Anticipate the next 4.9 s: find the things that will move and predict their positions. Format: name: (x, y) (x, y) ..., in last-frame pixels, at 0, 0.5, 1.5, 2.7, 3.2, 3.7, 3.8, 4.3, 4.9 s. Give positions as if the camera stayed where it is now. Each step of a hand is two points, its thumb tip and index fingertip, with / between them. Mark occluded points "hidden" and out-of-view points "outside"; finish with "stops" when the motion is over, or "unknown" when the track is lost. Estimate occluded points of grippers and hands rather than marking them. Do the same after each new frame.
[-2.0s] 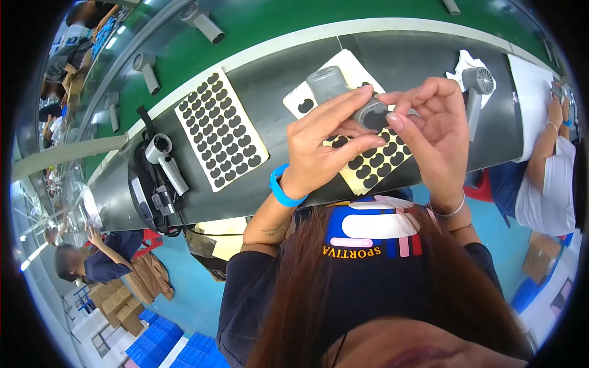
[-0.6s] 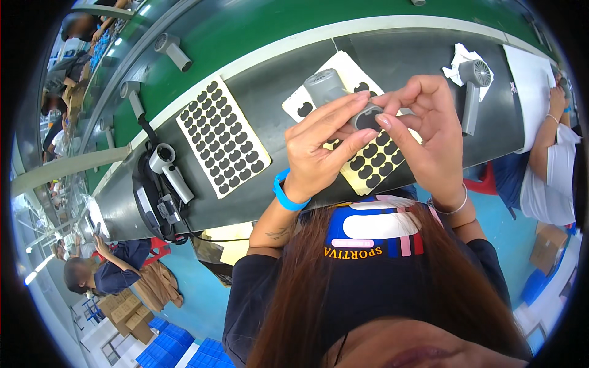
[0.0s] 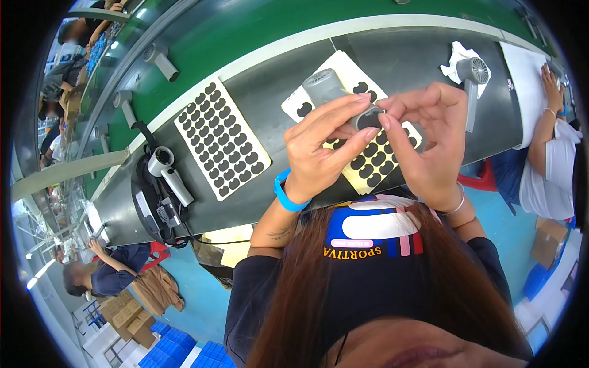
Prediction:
gray handheld fan: (338, 97) (329, 95) outside (221, 11) stops
gray handheld fan: (402, 2) (402, 2) (402, 2) outside (304, 4) (345, 99) (348, 100) (354, 96) (355, 96)
black oval sticker: (369, 121) (367, 121) (276, 19) hidden hidden hidden hidden hidden hidden
black oval sticker: hidden hidden (359, 93) (356, 93) (370, 86) (375, 120) stops
left hand: (368, 133)/(364, 103) (368, 134)/(364, 104) (286, 19)/(279, 11) (334, 19)/(330, 3) (290, 24)/outside (358, 124)/(368, 98) (366, 130)/(373, 101) stops
right hand: (385, 120)/(414, 94) (384, 118)/(412, 94) (368, 104)/(363, 97) (359, 95)/(363, 90) (383, 91)/(385, 81) (391, 121)/(407, 88) (394, 122)/(409, 92) stops

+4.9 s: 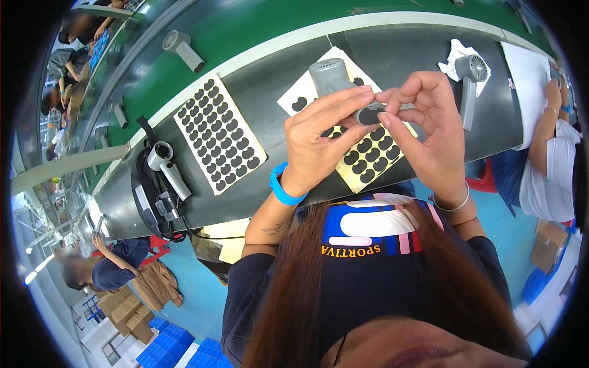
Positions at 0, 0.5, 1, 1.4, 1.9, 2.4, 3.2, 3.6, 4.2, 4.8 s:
gray handheld fan: (340, 88) (339, 89) (337, 92) (338, 90) (341, 90) (305, 31) (113, 126) stops
gray handheld fan: (469, 86) (469, 86) (469, 86) (469, 86) (469, 86) (469, 86) (469, 86) (469, 86) (469, 86) (449, 40)
black oval sticker: (369, 116) (373, 118) (369, 120) (367, 119) (370, 118) (315, 81) hidden hidden hidden hidden
left hand: (361, 124)/(370, 96) (361, 124)/(370, 96) (362, 126)/(370, 98) (363, 127)/(371, 96) (367, 127)/(370, 101) (325, 85)/(319, 64) (289, 46)/(286, 31) (341, 120)/(340, 74) (432, 103)/(464, 103) (454, 67)/(463, 44)
right hand: (385, 114)/(401, 90) (389, 117)/(409, 90) (387, 121)/(405, 93) (384, 120)/(400, 92) (388, 121)/(404, 86) (400, 90)/(413, 65) (387, 90)/(378, 75) (362, 81)/(364, 77) (400, 168)/(406, 167) (410, 160)/(415, 159)

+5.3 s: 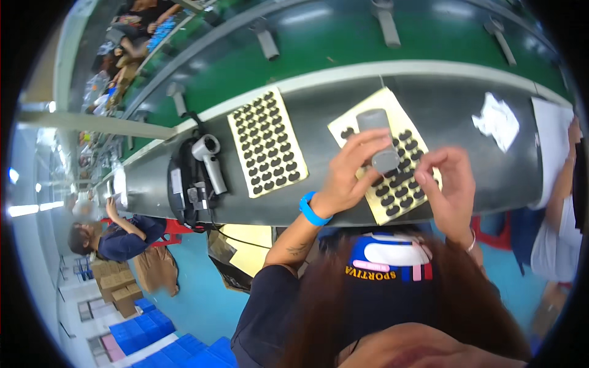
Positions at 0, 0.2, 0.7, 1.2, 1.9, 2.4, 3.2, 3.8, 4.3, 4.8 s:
gray handheld fan: (377, 138) (383, 139) (388, 143) (388, 142) (389, 142) (392, 141) (343, 19) (245, 71) stops
gray handheld fan: (387, 22) (387, 22) (387, 22) (387, 22) (387, 22) (387, 22) (387, 22) (274, 30) (314, 113) (337, 128)
black oval sticker: hidden (406, 174) (406, 174) (406, 172) (406, 170) (408, 170) (346, 39) hidden hidden hidden
left hand: (379, 168)/(387, 141) (380, 170)/(394, 145) (400, 186)/(403, 150) (399, 183)/(403, 148) (399, 180)/(404, 149) (401, 179)/(407, 151) (357, 40)/(350, 32) (285, 41)/(272, 31) (357, 109)/(332, 88) (365, 122)/(355, 100)
right hand: (417, 176)/(429, 158) (419, 175)/(437, 155) (421, 177)/(439, 160) (421, 175)/(440, 162) (420, 174)/(438, 161) (422, 173)/(440, 162) (393, 153)/(401, 140) (396, 146)/(396, 137) (399, 141)/(399, 132) (400, 135)/(401, 129)

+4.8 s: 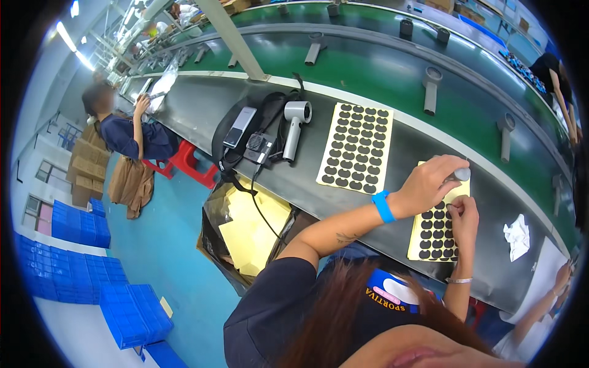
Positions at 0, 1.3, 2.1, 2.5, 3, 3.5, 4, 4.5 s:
gray handheld fan: (457, 174) (465, 184) (457, 181) (465, 187) (462, 187) (461, 186) stops
black oval sticker: (451, 207) (463, 211) (467, 211) (459, 215) stops
left hand: (456, 183)/(464, 164) (449, 218)/(457, 199) (443, 210)/(454, 189) (446, 215)/(458, 197) stops
right hand: (452, 209)/(456, 204) (465, 217)/(485, 190) (475, 217)/(476, 214) (468, 219)/(467, 219) (466, 219)/(466, 220) stops

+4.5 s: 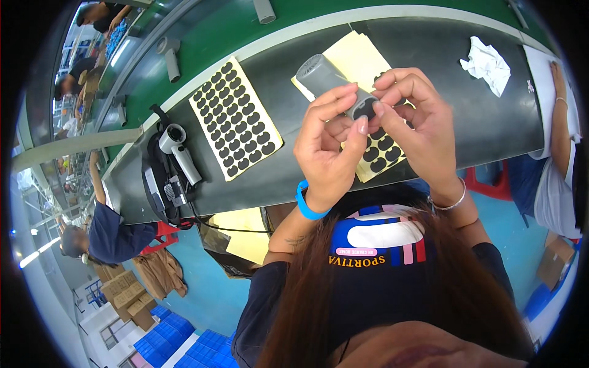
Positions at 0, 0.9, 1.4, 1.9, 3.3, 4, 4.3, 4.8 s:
gray handheld fan: (332, 85) (324, 80) outside (161, 52) stops
gray handheld fan: (263, 9) (263, 9) (263, 9) (214, 13) (304, 70) (304, 69) stops
black oval sticker: (364, 111) (344, 105) (267, 2) hidden hidden hidden hidden hidden
left hand: (359, 120)/(351, 95) (331, 111)/(330, 91) (277, 2)/outside (229, 29)/(212, 18) (350, 106)/(333, 66) (347, 107)/(337, 72) stops
right hand: (377, 108)/(381, 107) (376, 86)/(392, 69) (370, 83)/(373, 78) (368, 76)/(365, 68) (372, 89)/(390, 60) (364, 90)/(382, 63) stops

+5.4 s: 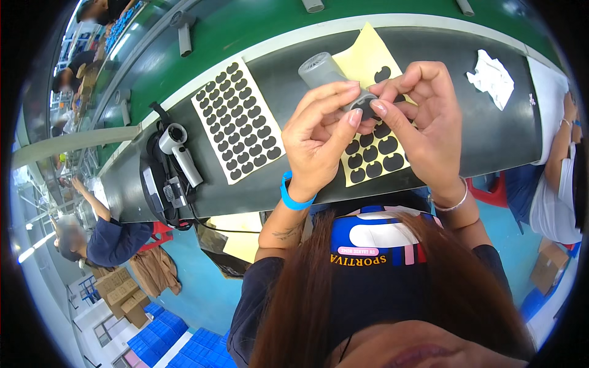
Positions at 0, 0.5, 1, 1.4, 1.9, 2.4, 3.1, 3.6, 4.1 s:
gray handheld fan: (333, 80) (332, 83) (306, 82) (170, 31) (145, 18) (164, 11) (162, 46) stops
gray handheld fan: (313, 5) (313, 5) (313, 5) (313, 5) (313, 5) (313, 5) (187, 18) (262, 58) (306, 54)
black oval sticker: (364, 108) (366, 109) (329, 99) (221, 36) (215, 9) (184, 27) hidden hidden hidden
black oval sticker: hidden hidden (332, 73) (332, 73) (332, 73) (332, 73) (332, 73) (347, 68) (348, 65)
left hand: (355, 115)/(356, 90) (355, 115)/(357, 92) (320, 104)/(317, 84) (238, 44)/(211, 34) (231, 16)/(206, 3) (195, 24)/(182, 23) (229, 28)/(213, 22) (269, 42)/(233, 30) (318, 56)/(282, 36)
right hand: (376, 104)/(399, 81) (380, 104)/(401, 81) (375, 138)/(364, 101) (375, 144)/(365, 107) (382, 150)/(372, 110) (381, 145)/(373, 105) (378, 132)/(367, 97) (353, 68)/(355, 60) (356, 67)/(356, 63)

